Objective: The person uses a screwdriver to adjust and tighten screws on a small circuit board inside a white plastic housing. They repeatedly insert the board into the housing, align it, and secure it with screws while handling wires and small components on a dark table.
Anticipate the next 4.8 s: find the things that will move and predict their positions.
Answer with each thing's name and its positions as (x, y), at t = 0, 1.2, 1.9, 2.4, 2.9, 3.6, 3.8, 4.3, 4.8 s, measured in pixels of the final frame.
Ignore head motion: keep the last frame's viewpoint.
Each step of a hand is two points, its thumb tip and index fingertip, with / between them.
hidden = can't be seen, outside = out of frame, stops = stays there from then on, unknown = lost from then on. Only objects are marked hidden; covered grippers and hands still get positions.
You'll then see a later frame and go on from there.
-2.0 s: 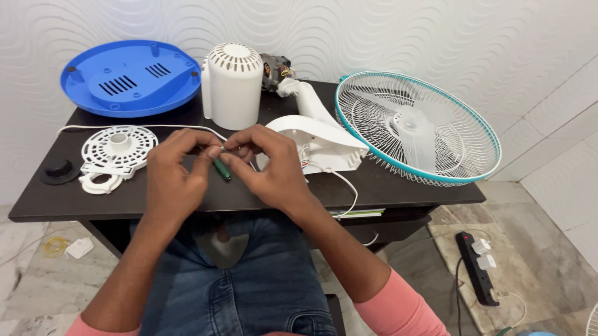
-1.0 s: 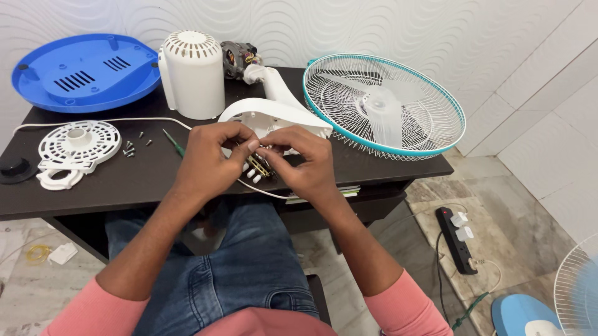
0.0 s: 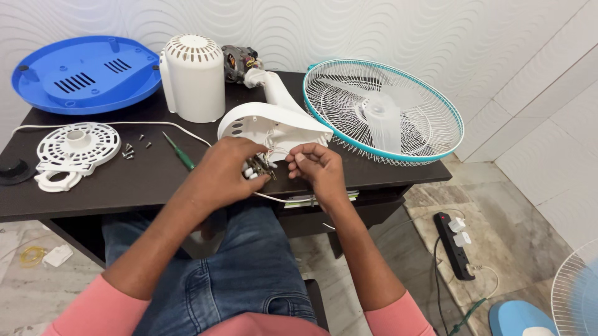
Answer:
black push-button switch board with wires: (259, 168) (257, 148) (246, 139) (245, 135) stops
left hand: (266, 179)/(265, 152) (221, 143)/(215, 109) (249, 155)/(237, 122) (247, 148)/(238, 120) (243, 151)/(238, 118) (247, 149)/(240, 125) (244, 149)/(239, 117) (243, 147)/(241, 125) (243, 147)/(237, 124)
right hand: (298, 156)/(293, 153) (259, 154)/(267, 147) (248, 143)/(255, 135) (244, 141)/(253, 128) (244, 140)/(248, 125) (248, 138)/(252, 125) (244, 139)/(250, 127) (255, 147)/(268, 143) (250, 154)/(269, 155)

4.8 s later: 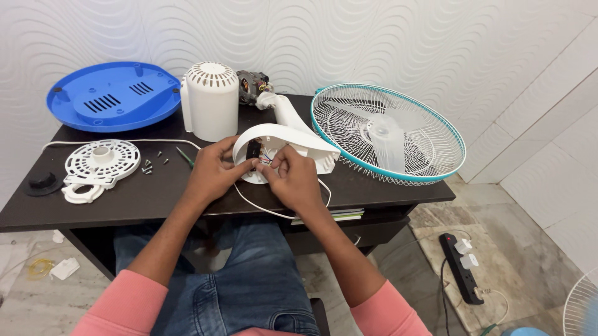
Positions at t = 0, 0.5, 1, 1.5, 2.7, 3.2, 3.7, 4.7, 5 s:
right hand: (260, 170)/(277, 170) (285, 182)/(271, 170) (271, 163)/(268, 162) (262, 153)/(262, 145) (255, 141)/(271, 144) (257, 140)/(268, 144) (258, 141)/(264, 144) (255, 142)/(258, 139) (252, 145)/(256, 142)

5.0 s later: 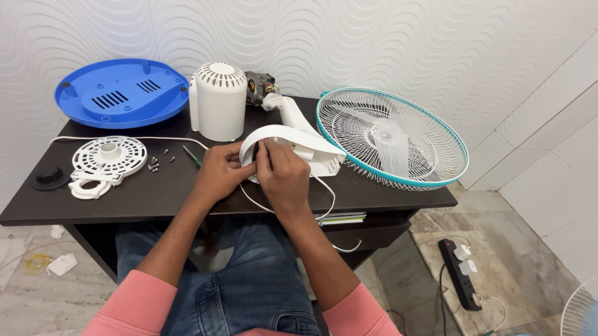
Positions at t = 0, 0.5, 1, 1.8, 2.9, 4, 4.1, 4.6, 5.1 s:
white plastic fan stand housing: (292, 140) (292, 140) (291, 141) (292, 143) (287, 149) (279, 150) (280, 150) (289, 150) (288, 151)
green screwdriver: (192, 156) (192, 156) (192, 156) (192, 156) (192, 156) (192, 156) (192, 156) (192, 156) (160, 136)
left hand: (258, 163)/(258, 146) (258, 164)/(258, 148) (258, 163)/(258, 146) (257, 165)/(258, 145) (257, 162)/(254, 146) (247, 162)/(241, 149) (249, 163)/(241, 151) (251, 163)/(243, 142) (250, 167)/(241, 145)
right hand: (261, 146)/(265, 142) (260, 145)/(270, 148) (262, 144)/(266, 146) (258, 143)/(267, 149) (352, 177)/(354, 173) (336, 167)/(333, 154) (335, 160)/(336, 146) (191, 150)/(192, 134) (183, 156)/(186, 147)

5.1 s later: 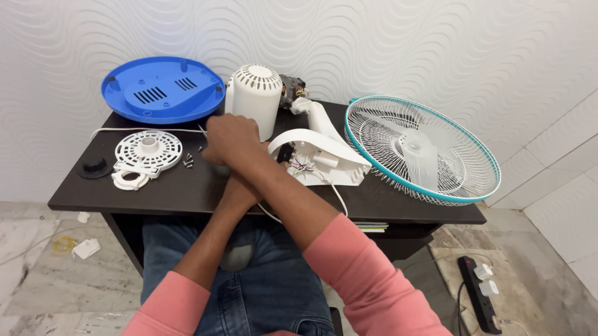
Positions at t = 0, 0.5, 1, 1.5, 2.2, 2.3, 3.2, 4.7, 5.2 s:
white plastic fan stand housing: (318, 154) (298, 133) (313, 153) stops
green screwdriver: (204, 132) (288, 135) (317, 178) (307, 170) (309, 169) (309, 170) (303, 160) stops
left hand: (279, 166)/(273, 145) (286, 162)/(276, 150) stops
right hand: (217, 151)/(221, 143) (283, 153)/(295, 142) (313, 188)/(308, 166) (304, 180)/(300, 159) (305, 173)/(301, 156) (304, 175)/(302, 157) (293, 167)/(300, 163) (293, 172)/(310, 153) (290, 167)/(301, 172)

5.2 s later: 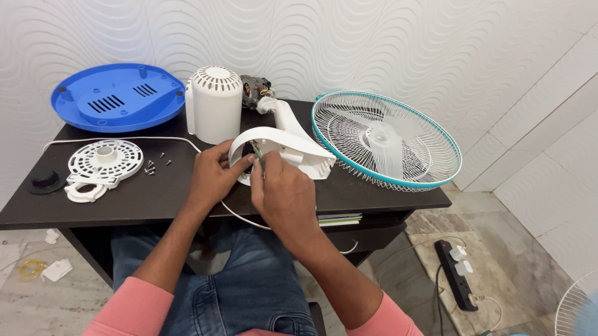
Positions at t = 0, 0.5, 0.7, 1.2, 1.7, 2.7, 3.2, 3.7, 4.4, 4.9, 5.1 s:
right hand: (255, 165)/(267, 169) (259, 170)/(267, 155) (258, 171)/(267, 165) (254, 166)/(273, 147) (257, 168)/(266, 168) (253, 164)/(268, 175) (259, 168)/(271, 159) (254, 164)/(267, 175) (258, 168)/(266, 164) (253, 169)/(265, 172) (255, 158)/(270, 175)

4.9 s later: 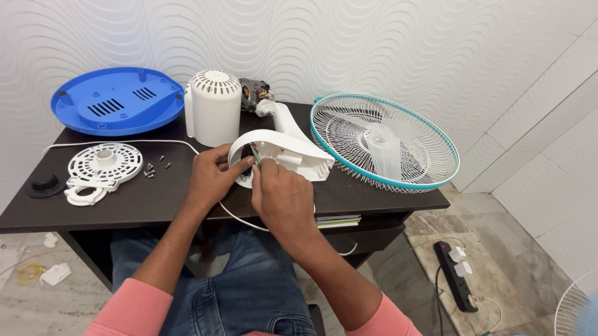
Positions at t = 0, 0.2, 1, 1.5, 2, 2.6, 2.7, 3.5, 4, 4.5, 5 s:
green screwdriver: (257, 157) (255, 154) (257, 156) (263, 163) (265, 167) (261, 161) (261, 161) (257, 156) (258, 154) (258, 156) (262, 159)
right hand: (253, 170)/(265, 174) (255, 160)/(270, 177) (260, 173)/(267, 173) (260, 167)/(268, 161) (261, 174)/(270, 174) (259, 170)/(264, 164) (258, 169)/(263, 168) (261, 159)/(258, 170) (256, 171)/(264, 169) (258, 167)/(259, 165) (271, 159)/(254, 167)

